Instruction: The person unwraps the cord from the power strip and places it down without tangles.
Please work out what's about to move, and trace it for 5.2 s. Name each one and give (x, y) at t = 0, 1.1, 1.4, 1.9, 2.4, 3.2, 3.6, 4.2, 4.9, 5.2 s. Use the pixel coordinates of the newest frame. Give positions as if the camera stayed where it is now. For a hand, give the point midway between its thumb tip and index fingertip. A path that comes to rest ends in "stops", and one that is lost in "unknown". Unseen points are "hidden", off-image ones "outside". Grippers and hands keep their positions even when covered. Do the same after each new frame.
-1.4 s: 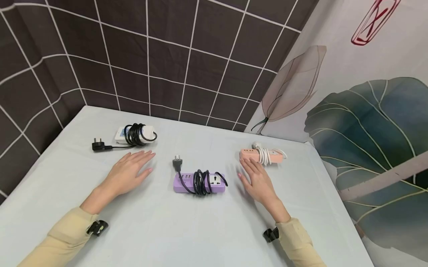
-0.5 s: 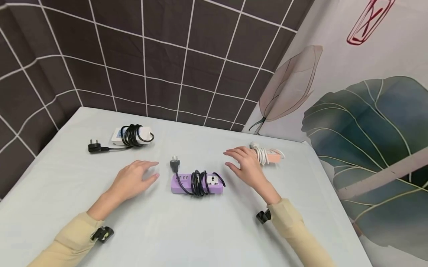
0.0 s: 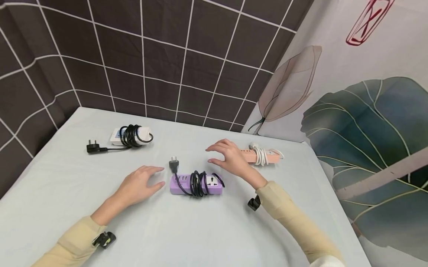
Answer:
left hand: (164, 176) (171, 181) (173, 182) (174, 183) (174, 183) (174, 183) (181, 181) (188, 185) (191, 185) (192, 185)
right hand: (210, 156) (186, 160) (181, 164) (178, 167) (177, 172) (183, 166) (184, 167) (191, 167) (201, 170) (204, 172)

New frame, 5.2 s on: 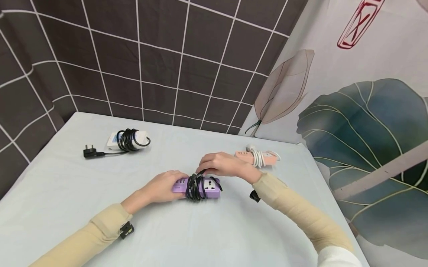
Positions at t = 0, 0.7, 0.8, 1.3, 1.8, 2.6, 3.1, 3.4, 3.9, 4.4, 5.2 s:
purple power strip with black cord: (194, 188) (194, 188) (194, 187) (190, 177) (189, 175) (188, 175) (189, 177) (190, 177) (189, 177) (189, 180) (187, 181)
left hand: (190, 188) (190, 187) (189, 187) (183, 180) (180, 177) (180, 177) (181, 178) (182, 178) (180, 179) (181, 182) (179, 183)
right hand: (202, 174) (208, 179) (210, 180) (214, 191) (222, 194) (227, 189) (221, 192) (211, 192) (213, 187) (214, 185) (215, 176)

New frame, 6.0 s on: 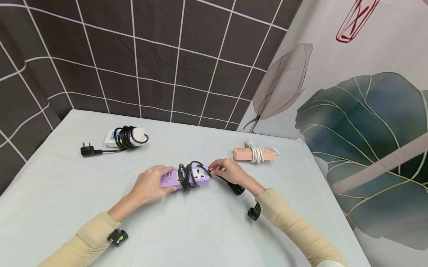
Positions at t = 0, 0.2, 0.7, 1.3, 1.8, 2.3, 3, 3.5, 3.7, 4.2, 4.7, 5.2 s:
purple power strip with black cord: (185, 177) (185, 177) (186, 178) (183, 177) (178, 175) (178, 175) (178, 175) (179, 177) (179, 178) (178, 177) (175, 175) (172, 173)
left hand: (177, 179) (177, 179) (178, 180) (175, 178) (170, 176) (170, 176) (169, 176) (170, 178) (170, 178) (169, 178) (166, 176) (163, 174)
right hand: (213, 171) (212, 164) (196, 165) (193, 176) (200, 183) (213, 182) (217, 171) (216, 164) (217, 162) (222, 157) (230, 157) (236, 166)

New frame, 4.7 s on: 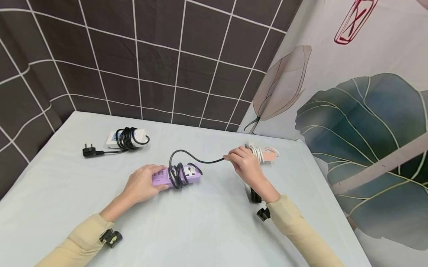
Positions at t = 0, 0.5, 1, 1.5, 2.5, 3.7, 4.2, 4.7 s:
purple power strip with black cord: (176, 176) (172, 174) (169, 171) (167, 170) (166, 168) (172, 171) (174, 174) (176, 175)
left hand: (167, 177) (164, 174) (160, 172) (159, 171) (157, 169) (162, 173) (165, 176) (166, 177)
right hand: (230, 158) (236, 166) (238, 180) (235, 190) (232, 190) (233, 164) (236, 154) (238, 151)

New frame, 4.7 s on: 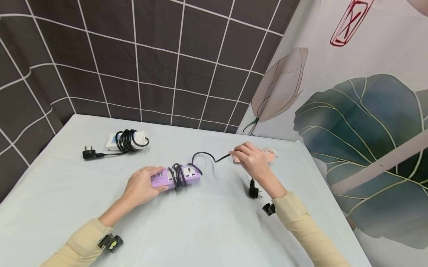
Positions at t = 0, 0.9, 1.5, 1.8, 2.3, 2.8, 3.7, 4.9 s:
right hand: (237, 152) (239, 182) (236, 173) (238, 169) (252, 181) (269, 195) (273, 182) (196, 163)

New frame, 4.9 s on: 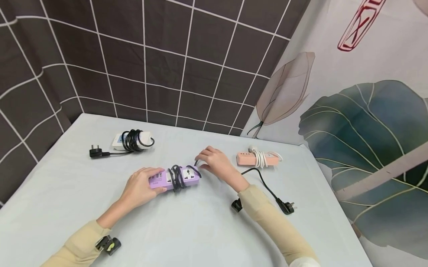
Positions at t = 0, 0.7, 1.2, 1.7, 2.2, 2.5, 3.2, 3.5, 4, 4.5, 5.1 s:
purple power strip with black cord: (174, 178) (174, 178) (175, 177) (177, 177) (178, 177) (178, 177) (177, 175) (176, 174) (176, 173) (172, 170) (170, 168)
right hand: (200, 164) (195, 169) (196, 164) (198, 159) (203, 155) (205, 154) (214, 157) (219, 159) (222, 163) (226, 168) (227, 176)

